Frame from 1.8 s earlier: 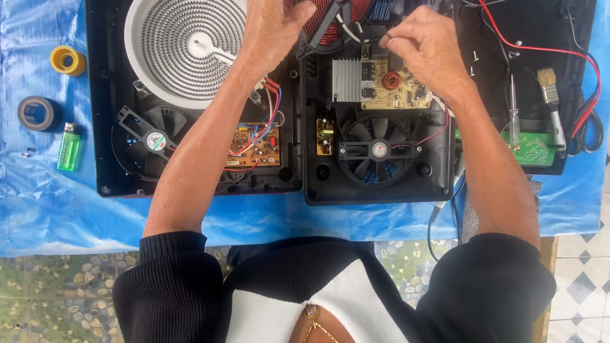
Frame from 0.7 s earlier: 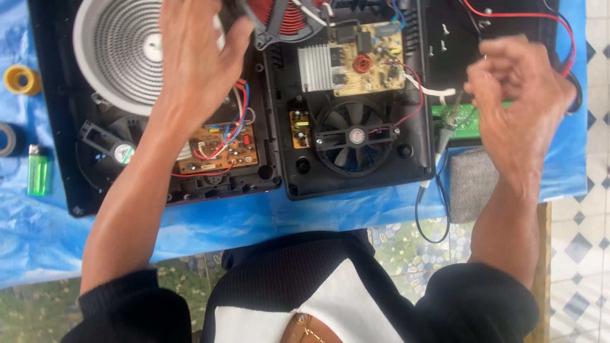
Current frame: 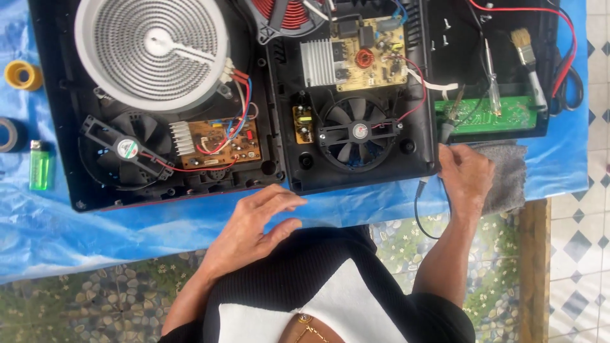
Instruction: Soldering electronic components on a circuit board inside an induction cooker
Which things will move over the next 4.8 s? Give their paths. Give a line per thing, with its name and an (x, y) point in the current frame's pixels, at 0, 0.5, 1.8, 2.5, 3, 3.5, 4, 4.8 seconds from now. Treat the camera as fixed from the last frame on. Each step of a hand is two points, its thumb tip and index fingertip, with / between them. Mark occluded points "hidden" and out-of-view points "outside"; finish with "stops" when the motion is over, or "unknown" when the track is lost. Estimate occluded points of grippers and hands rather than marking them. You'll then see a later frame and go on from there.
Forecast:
white and grey soldering iron: (445, 136) (471, 143) (259, 195) (265, 175) (234, 161) (251, 138) (225, 119) (241, 114)
left hand: (299, 221)/(307, 206) (309, 254)/(322, 232) (284, 172)/(287, 204) (255, 194)/(270, 180) (244, 199)/(236, 158) (261, 209)/(265, 198) (43, 234)/(28, 226) (186, 177)/(181, 164)
right hand: (443, 143)/(443, 152) (478, 151)/(462, 156) (297, 202)/(302, 159) (283, 187)/(269, 162) (258, 146)/(237, 139) (272, 110)/(281, 110) (294, 78)/(266, 81) (259, 99)/(263, 94)

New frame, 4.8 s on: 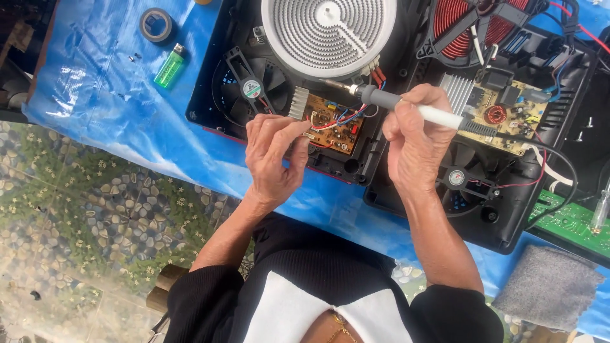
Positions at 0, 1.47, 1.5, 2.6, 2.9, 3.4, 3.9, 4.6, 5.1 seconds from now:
white and grey soldering iron: (405, 107) (431, 121) (430, 118) (436, 141) (409, 151) (409, 157) (408, 162) (396, 163) (402, 159)
left hand: (307, 136)/(310, 123) (394, 192)/(404, 160) (398, 202)/(414, 173) (312, 145)/(313, 141) (334, 176)/(335, 169) (335, 182)/(338, 174) (335, 181)/(338, 175) (334, 181)/(337, 174) (390, 244)/(397, 236)
right hand: (401, 102)/(408, 100) (420, 117)/(418, 105) (427, 114)/(423, 103) (416, 127)/(412, 124) (381, 140)/(385, 137) (386, 148)/(390, 142) (383, 151)/(385, 149) (369, 151)/(374, 147) (378, 148)/(383, 142)

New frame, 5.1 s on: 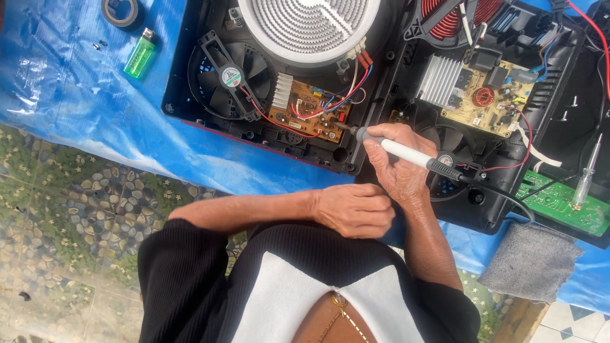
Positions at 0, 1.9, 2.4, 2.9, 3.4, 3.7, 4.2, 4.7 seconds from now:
white and grey soldering iron: (391, 147) (400, 122) (407, 123) (390, 141) (390, 139) (394, 138) (415, 144) (422, 154)
yellow solder wire spool: hidden hidden hidden outside (331, 42) (290, 64) (290, 115) (292, 126)
right hand: (366, 136)/(371, 129) (376, 111)/(381, 107) (388, 116)/(389, 110) (364, 138)/(367, 121) (362, 136)/(368, 123) (367, 130)/(372, 124) (383, 130)/(394, 124) (392, 135)/(399, 133)

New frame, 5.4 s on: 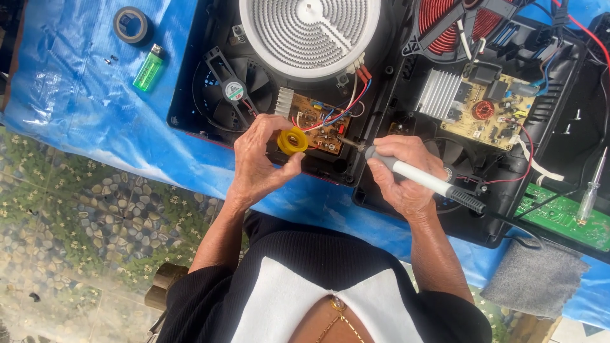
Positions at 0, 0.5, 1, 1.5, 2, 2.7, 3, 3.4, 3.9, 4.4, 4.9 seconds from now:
white and grey soldering iron: (398, 167) (390, 171) (387, 171) (384, 170) (384, 169) stops
yellow solder wire spool: (293, 141) (299, 148) (302, 156) (309, 159) (313, 162) stops
left hand: (303, 150)/(292, 127) (307, 158)/(300, 135) (310, 163)/(304, 141) (312, 165)/(314, 147) (312, 167)/(317, 152) (316, 169)/(322, 153) (316, 168)/(322, 152) (318, 169)/(321, 150) stops
right hand: (368, 153)/(378, 147) (360, 157)/(370, 151) (356, 160)/(366, 151) (355, 159)/(364, 151) (354, 159)/(364, 151) (353, 159)/(359, 150) (351, 158)/(358, 149) (354, 155)/(361, 150) stops

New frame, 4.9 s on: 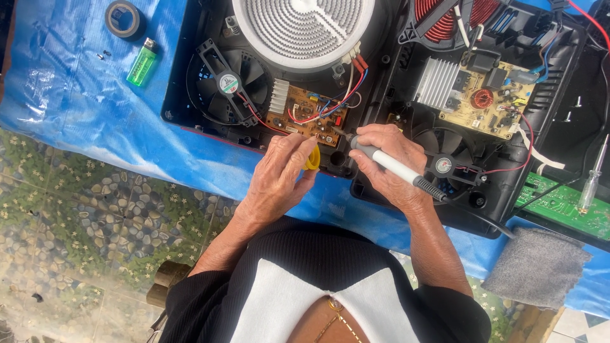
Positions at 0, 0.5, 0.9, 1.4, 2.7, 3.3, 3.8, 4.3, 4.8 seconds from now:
white and grey soldering iron: (379, 156) (381, 156) (378, 157) (382, 158) (374, 171) (380, 177) (379, 181) (391, 175) (407, 175)
yellow solder wire spool: (312, 157) (311, 157) (311, 157) (314, 155) (283, 151) (315, 158) (326, 164) (320, 162) (301, 161)
left hand: (314, 160)/(316, 138) (314, 161)/(316, 139) (313, 161)/(315, 138) (313, 161)/(316, 139) (296, 167)/(270, 132) (303, 161)/(311, 144) (319, 170)/(324, 152) (307, 168)/(320, 159) (285, 166)/(299, 160)
right hand: (350, 149)/(360, 140) (352, 148)/(360, 140) (351, 149)/(358, 140) (355, 148)/(360, 141) (345, 152)/(344, 151) (337, 157)/(337, 136) (334, 168)/(335, 149) (339, 169)/(343, 144) (363, 155)/(361, 150)

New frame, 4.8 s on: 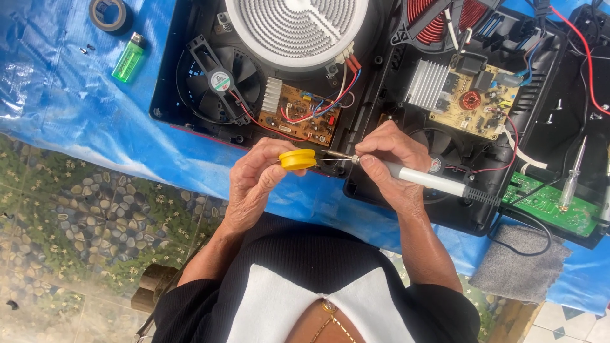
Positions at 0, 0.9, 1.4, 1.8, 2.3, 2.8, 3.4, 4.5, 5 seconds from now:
white and grey soldering iron: (402, 173) (398, 172) (396, 171) (401, 167) (407, 162) (388, 151) (378, 155) (372, 158) (370, 160)
yellow solder wire spool: (297, 160) (290, 159) (285, 166) (276, 159) (278, 153) (289, 149) (294, 146) (289, 144) (290, 143)
left hand: (281, 165)/(294, 159) (274, 164)/(286, 160) (269, 169)/(283, 165) (264, 165)/(274, 156) (271, 161)/(273, 149) (286, 156)/(283, 148) (291, 153)/(289, 145) (285, 149)/(286, 140) (286, 150)/(285, 142)
right hand: (358, 154)/(357, 149) (355, 150)/(357, 154) (353, 148)/(355, 154) (360, 140)/(362, 145) (361, 147)/(370, 135) (350, 144)/(364, 132) (343, 148)/(356, 136) (338, 151)/(348, 138) (336, 154)/(347, 140)

